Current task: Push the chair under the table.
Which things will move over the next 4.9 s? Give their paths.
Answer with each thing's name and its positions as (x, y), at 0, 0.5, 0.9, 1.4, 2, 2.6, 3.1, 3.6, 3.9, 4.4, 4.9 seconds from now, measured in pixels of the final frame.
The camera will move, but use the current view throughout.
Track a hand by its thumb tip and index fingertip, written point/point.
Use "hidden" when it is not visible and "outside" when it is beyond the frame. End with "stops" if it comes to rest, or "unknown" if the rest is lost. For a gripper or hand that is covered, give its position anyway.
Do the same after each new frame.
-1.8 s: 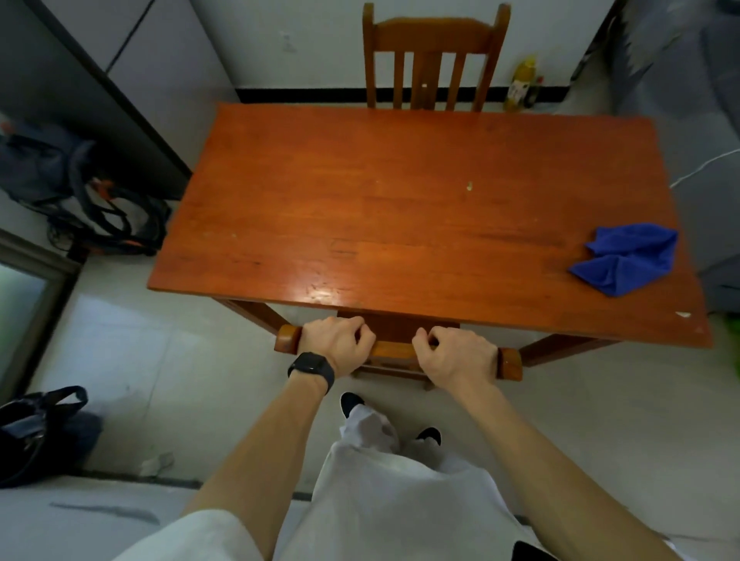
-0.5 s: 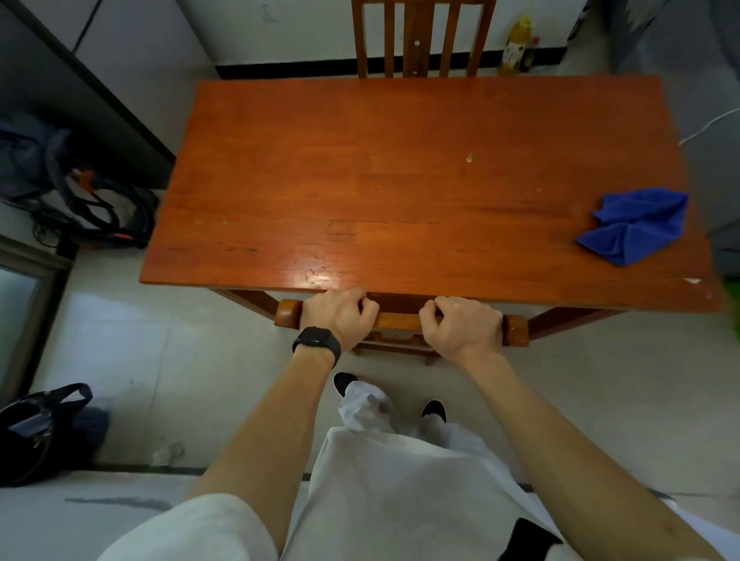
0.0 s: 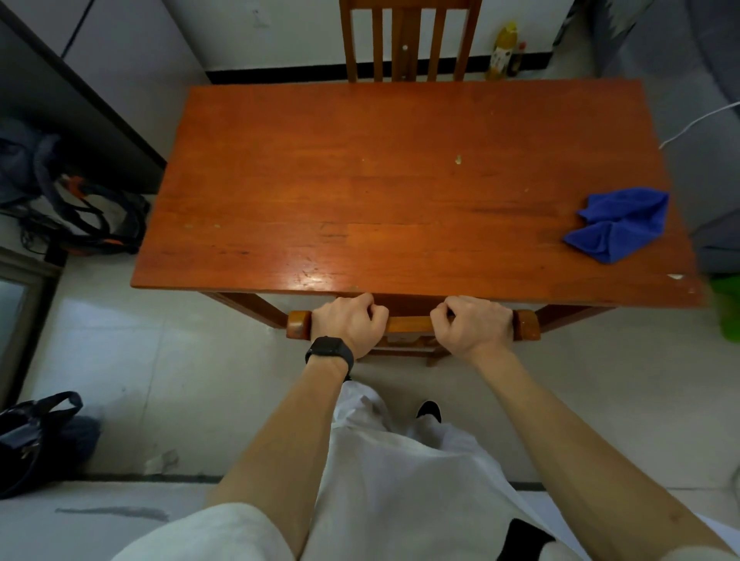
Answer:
wooden slat-back chair: (409, 325) (390, 337) (399, 308) (401, 294) (399, 303) (381, 312) (375, 320) (369, 309) (381, 311) (386, 318) (386, 318)
left hand: (373, 302)/(362, 320) (356, 308)/(346, 323) (367, 277)/(355, 295) (372, 263)/(362, 280) (364, 270)/(356, 283) (349, 277)/(341, 289) (347, 292)/(340, 300) (337, 282)/(330, 294) (346, 284)/(341, 300) (367, 277)/(364, 269) (568, 256)/(558, 247)
right hand: (440, 303)/(452, 326) (422, 316)/(433, 342) (432, 282)/(447, 304) (435, 264)/(447, 286) (429, 271)/(447, 292) (411, 282)/(424, 302) (408, 289)/(420, 312) (400, 283)/(412, 305) (411, 284)/(428, 308) (431, 307)/(423, 289) (642, 289)/(629, 267)

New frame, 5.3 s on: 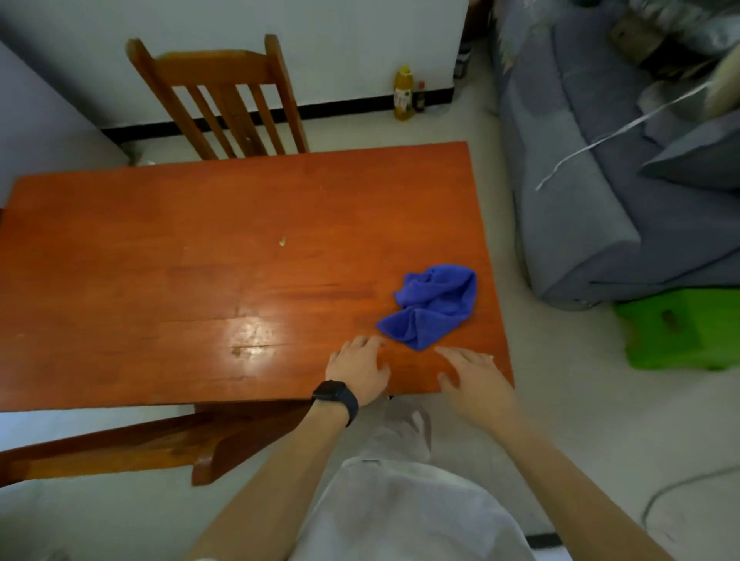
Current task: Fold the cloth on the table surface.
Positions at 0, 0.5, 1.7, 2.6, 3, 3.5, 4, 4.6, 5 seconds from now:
blue cloth: (431, 305) (437, 294) (533, 319) (428, 288) (416, 298) (420, 307) (422, 301) (430, 300) (429, 300)
left hand: (385, 363)/(385, 341) (410, 321)/(412, 314) (459, 392)/(462, 378) (352, 342)/(356, 346) (407, 377)/(401, 379) (431, 387)/(418, 385) (429, 326)/(389, 329) (436, 348)/(399, 351) (435, 351)/(396, 346)
right hand: (442, 374)/(438, 346) (430, 336)/(424, 302) (595, 221)/(595, 220) (432, 189)/(433, 192) (448, 229)/(445, 220) (459, 246)/(453, 235) (432, 247)/(434, 243) (424, 297)/(423, 289) (429, 331)/(412, 313)

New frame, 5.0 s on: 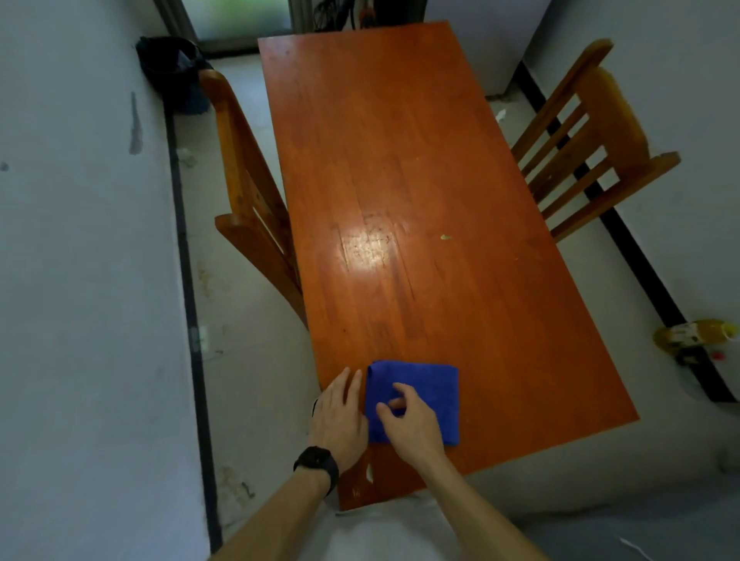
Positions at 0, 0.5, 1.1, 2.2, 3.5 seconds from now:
blue cloth: (416, 399) (417, 402) (447, 442) (413, 461) (394, 452)
left hand: (361, 412)/(358, 370) (395, 388)/(401, 356) (424, 404)/(426, 391) (414, 476)/(409, 429) (392, 469)/(384, 425)
right hand: (379, 402)/(396, 382) (447, 418)/(455, 418) (471, 412)/(464, 403) (423, 457)/(423, 420) (402, 466)/(404, 422)

